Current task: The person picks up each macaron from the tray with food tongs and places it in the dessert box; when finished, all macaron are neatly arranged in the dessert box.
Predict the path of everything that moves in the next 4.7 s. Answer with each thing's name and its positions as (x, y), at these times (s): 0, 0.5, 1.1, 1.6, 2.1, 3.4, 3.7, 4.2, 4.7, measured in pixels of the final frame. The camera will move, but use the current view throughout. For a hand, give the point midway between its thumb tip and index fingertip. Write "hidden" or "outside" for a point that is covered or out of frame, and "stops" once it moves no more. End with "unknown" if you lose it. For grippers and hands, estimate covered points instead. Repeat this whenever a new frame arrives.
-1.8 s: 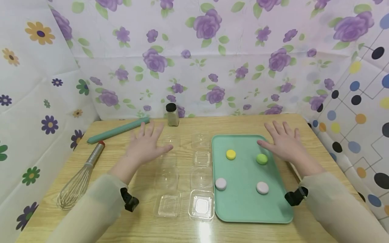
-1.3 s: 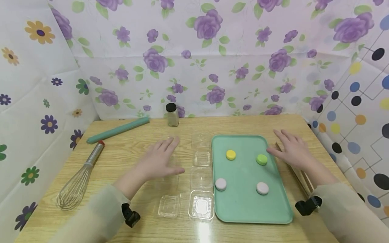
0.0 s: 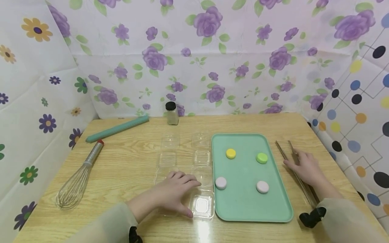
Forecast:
metal food tongs: (299, 172) (299, 171) (298, 168) (296, 164) (299, 168) (287, 167) (273, 168) (252, 184) (245, 190)
green macaron: (262, 158) (262, 158) (262, 158) (262, 158) (262, 158) (246, 157) (231, 162) (210, 190) (204, 198)
right hand: (284, 153) (285, 154) (283, 154) (275, 151) (274, 158) (260, 162) (246, 166) (226, 187) (220, 195)

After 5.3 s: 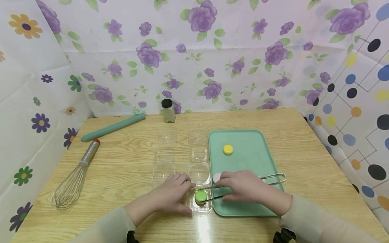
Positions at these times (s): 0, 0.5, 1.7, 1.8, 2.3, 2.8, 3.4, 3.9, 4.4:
metal food tongs: (242, 186) (241, 187) (271, 175) (274, 175) (285, 175) (297, 179) (303, 182) (291, 175) (269, 168)
pale pink macaron: (259, 182) (259, 182) (259, 182) (259, 182) (259, 182) (259, 182) (259, 181) (248, 174) (229, 171)
left hand: (191, 198) (191, 197) (178, 192) (176, 191) (167, 193) (165, 197) (164, 198) stops
right hand: (217, 192) (216, 193) (243, 175) (245, 175) (255, 175) (265, 179) (270, 182) (259, 175) (240, 171)

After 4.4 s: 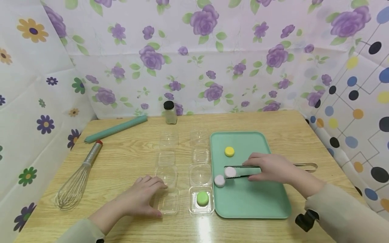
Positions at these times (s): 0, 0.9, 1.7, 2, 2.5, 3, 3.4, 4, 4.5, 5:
metal food tongs: (270, 169) (233, 170) (208, 185) (207, 186) (205, 188) (206, 188) (207, 187) (240, 170) (264, 160) (268, 155)
pale pink macaron: (230, 172) (195, 179) (172, 197) stops
left hand: (164, 200) (164, 200) (164, 200) (164, 200) (164, 200) (164, 200) (164, 200) (163, 198) (170, 178) (183, 152)
right hand: (242, 172) (208, 176) (185, 192) (184, 194) (182, 194) (182, 194) (185, 193) (213, 172) (235, 159) (241, 154)

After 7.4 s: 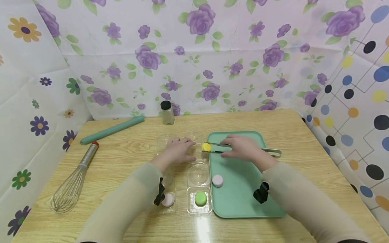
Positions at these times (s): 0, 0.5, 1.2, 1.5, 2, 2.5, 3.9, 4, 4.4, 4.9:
metal food tongs: (241, 150) (232, 152) (233, 150) (233, 151) (239, 152) (252, 158) (264, 169) (264, 170) (261, 174) (257, 176)
yellow macaron: (206, 147) (198, 153) stops
left hand: (194, 150) (194, 150) (194, 150) (194, 150) (194, 151) (192, 148) (161, 153) stops
right hand: (218, 150) (209, 154) (210, 154) (210, 154) (215, 153) (226, 158) (237, 170) (237, 171) (235, 177) (232, 180)

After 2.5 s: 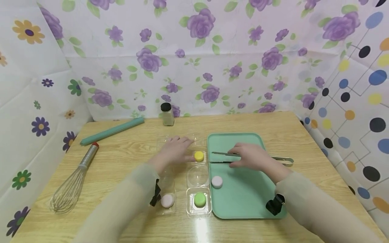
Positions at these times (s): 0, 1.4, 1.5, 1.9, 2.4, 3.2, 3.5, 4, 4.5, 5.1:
metal food tongs: (251, 159) (263, 170) (263, 171) (260, 175) (256, 177) (249, 163) (239, 160) (225, 157) (211, 153) (197, 154)
pale pink macaron: (217, 182) (217, 182) (217, 182) (217, 182) (217, 182) (209, 167) (200, 162) (188, 159) (176, 154) (165, 156)
left hand: (192, 149) (161, 155) stops
right hand: (226, 159) (237, 171) (237, 172) (235, 178) (232, 181) (224, 166) (215, 163) (202, 160) (190, 155) (178, 157)

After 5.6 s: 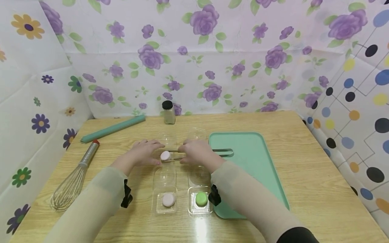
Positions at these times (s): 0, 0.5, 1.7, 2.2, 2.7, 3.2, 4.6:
metal food tongs: (198, 154) (198, 154) (244, 152) (270, 157) (285, 163) (294, 172) (291, 161)
right hand: (179, 157) (179, 156) (223, 147) (249, 146) (266, 147) (275, 152) (238, 136)

